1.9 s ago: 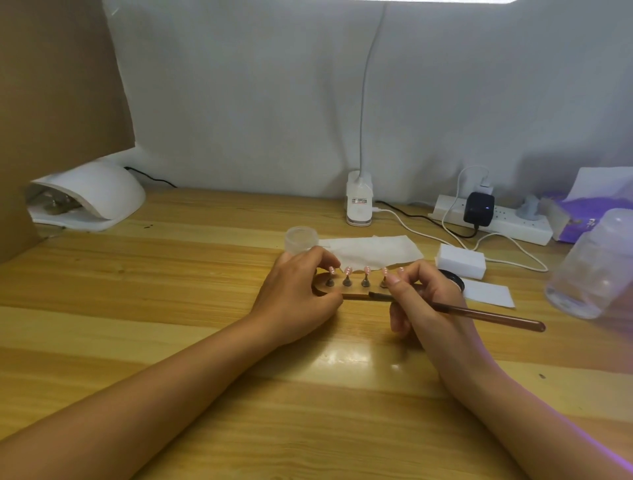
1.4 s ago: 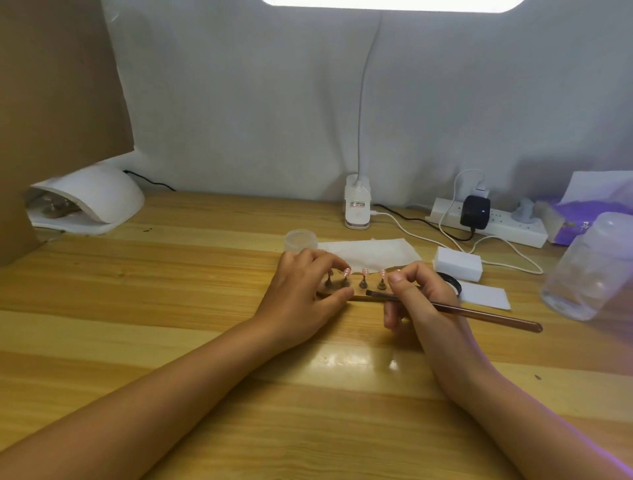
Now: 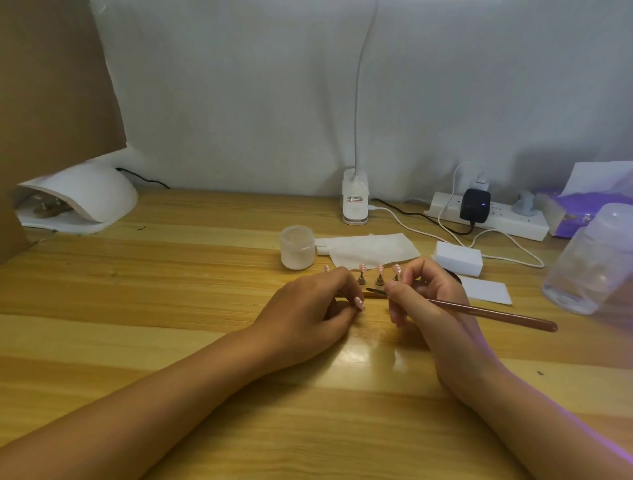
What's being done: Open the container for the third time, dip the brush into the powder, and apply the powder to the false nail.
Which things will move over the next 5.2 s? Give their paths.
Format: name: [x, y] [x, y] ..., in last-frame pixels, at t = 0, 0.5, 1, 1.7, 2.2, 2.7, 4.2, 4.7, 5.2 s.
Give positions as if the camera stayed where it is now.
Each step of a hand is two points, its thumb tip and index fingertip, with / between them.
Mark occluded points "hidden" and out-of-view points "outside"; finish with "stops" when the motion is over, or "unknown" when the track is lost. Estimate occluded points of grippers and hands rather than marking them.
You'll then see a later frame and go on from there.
rose-gold nail brush: [461, 309] [455, 309] [451, 306] [434, 315] [455, 307] [448, 301] stops
right hand: [381, 284]/[395, 289] [380, 276]/[385, 285] [381, 276]/[382, 278] [363, 293]/[376, 299] [379, 286]/[390, 295] [384, 279]/[391, 294] [380, 283]/[390, 297] [377, 282]/[387, 298] [384, 285]/[393, 296]

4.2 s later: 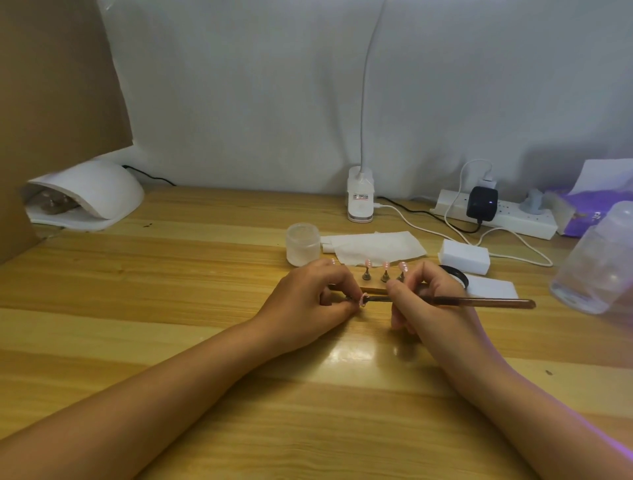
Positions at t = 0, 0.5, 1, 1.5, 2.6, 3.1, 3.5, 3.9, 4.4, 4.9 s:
rose-gold nail brush: [450, 301] [447, 302] [451, 301] [447, 303] [454, 302] [455, 309] [451, 303] [448, 308] [455, 306] [462, 294]
right hand: [387, 281]/[396, 295] [384, 280]/[394, 296] [390, 283]/[400, 294] [382, 282]/[393, 295] [390, 285]/[400, 296] [383, 281]/[390, 279] [384, 277]/[392, 284] [379, 281]/[388, 291] [386, 290]/[395, 299] [397, 273]/[409, 291]

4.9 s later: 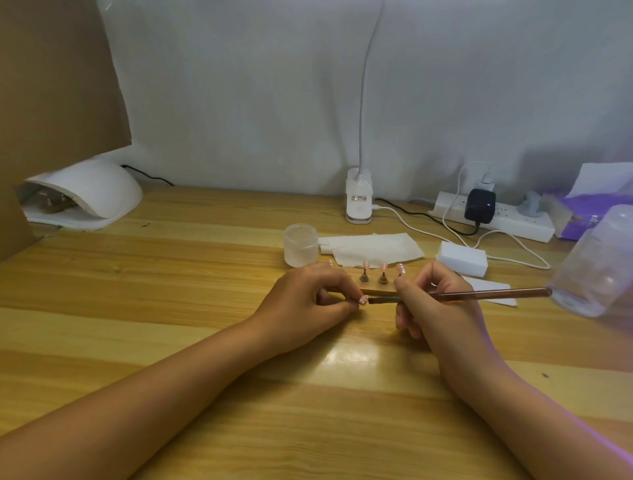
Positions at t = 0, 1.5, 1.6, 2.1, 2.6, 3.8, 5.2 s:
rose-gold nail brush: [459, 296] [448, 298] [449, 298] [444, 301] [449, 299] [471, 296] [416, 331]
right hand: [394, 274]/[406, 293] [386, 278]/[394, 296] [388, 277]/[394, 295] [380, 281]/[392, 300] [387, 274]/[393, 293] [411, 255]/[400, 274] [359, 302]/[368, 270]

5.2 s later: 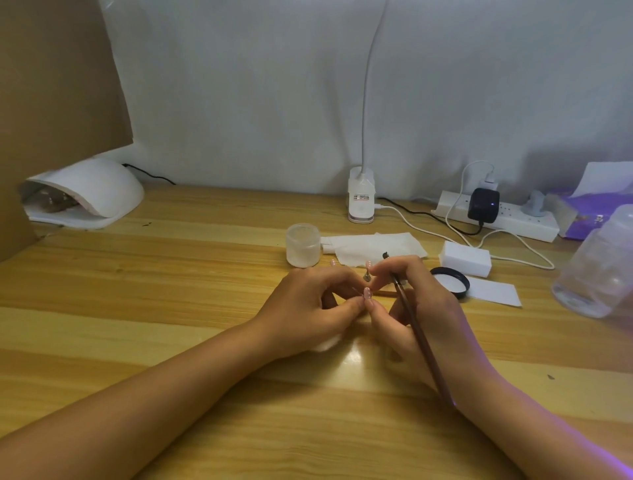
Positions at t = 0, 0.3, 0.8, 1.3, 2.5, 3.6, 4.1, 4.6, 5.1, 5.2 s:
rose-gold nail brush: [419, 332] [437, 319] [430, 321] [423, 326] [423, 320] [415, 326] [438, 328] [417, 346] [412, 357] [409, 350]
pink false nail on metal peg: [367, 294] [384, 287] [379, 288] [373, 290] [357, 264] stops
pink false nail on metal peg: [367, 271] [367, 271] [367, 271] [367, 271] [367, 271] [385, 283] [402, 309] [382, 308] [365, 306] [367, 301]
left hand: [364, 303]/[371, 294] [346, 277]/[339, 262] [344, 288]/[331, 254] [362, 311]/[357, 273] [359, 307]/[355, 266] [362, 302]/[350, 266] [347, 287]/[339, 260] [345, 284]/[341, 260] [369, 307]/[370, 304] [367, 305]/[371, 300]
right hand: [362, 302]/[372, 270] [382, 290]/[394, 261] [375, 292]/[388, 260] [370, 295]/[383, 263] [385, 292]/[390, 260] [386, 295]/[382, 271] [411, 301]/[414, 274] [399, 311]/[394, 299] [388, 315]/[398, 330] [369, 297]/[380, 283]

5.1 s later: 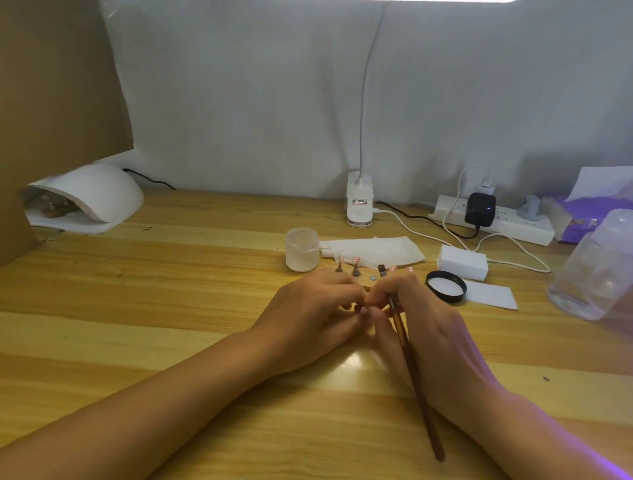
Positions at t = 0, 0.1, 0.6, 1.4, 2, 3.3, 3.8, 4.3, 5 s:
rose-gold nail brush: [409, 360] [407, 353] [403, 357] [405, 346] [404, 338] [410, 274] [435, 310] [422, 304] [417, 313]
small frosted jar: [302, 249] [302, 249] [302, 249] [302, 249] [302, 249] [346, 278] [349, 281] [353, 287] [351, 289]
left hand: [367, 311]/[369, 307] [365, 309]/[369, 304] [364, 312]/[368, 305] [368, 315]/[368, 304] [330, 267]/[322, 246] [361, 303]/[331, 255] [365, 308]/[338, 258] [366, 312]/[343, 262] [364, 314]/[339, 263]
right hand: [386, 318]/[396, 334] [367, 301]/[377, 287] [358, 316]/[371, 299] [374, 312]/[373, 293] [364, 319]/[381, 290] [402, 275]/[410, 258] [385, 295]/[389, 282] [377, 292]/[388, 286] [377, 300]/[382, 290]

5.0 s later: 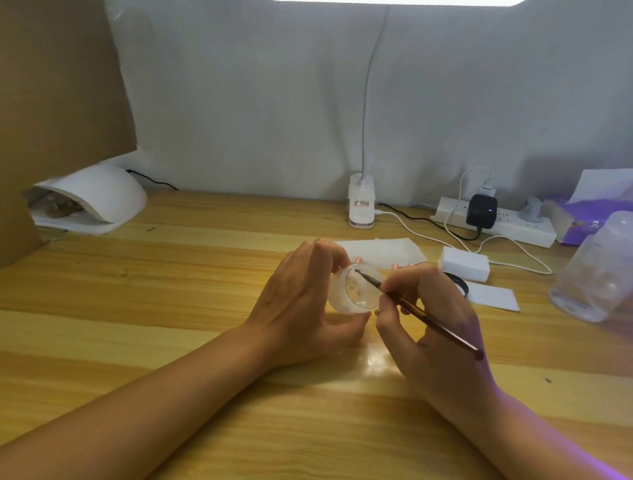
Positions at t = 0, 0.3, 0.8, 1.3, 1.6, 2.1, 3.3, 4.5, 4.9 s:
rose-gold nail brush: [419, 314] [439, 322] [413, 301] [401, 307] [396, 309] [424, 316] [436, 315] [431, 321] [435, 316]
small frosted jar: [355, 289] [337, 267] [292, 252] [299, 253] stops
pink false nail on metal peg: [377, 312] [377, 312] [377, 312] [383, 306] [368, 305] [354, 293] stops
left hand: [367, 314]/[342, 264] [360, 291]/[324, 248] [310, 258]/[276, 234] [336, 263]/[318, 234] [364, 314]/[363, 298] [350, 298]/[352, 296] [350, 304]/[353, 299] stops
right hand: [380, 301]/[385, 290] [396, 295]/[399, 280] [379, 293]/[388, 268] [372, 314]/[377, 276] [372, 313]/[371, 277] [376, 282]/[384, 289] [376, 299]/[382, 296] [371, 305]/[379, 304] [375, 296]/[381, 294]

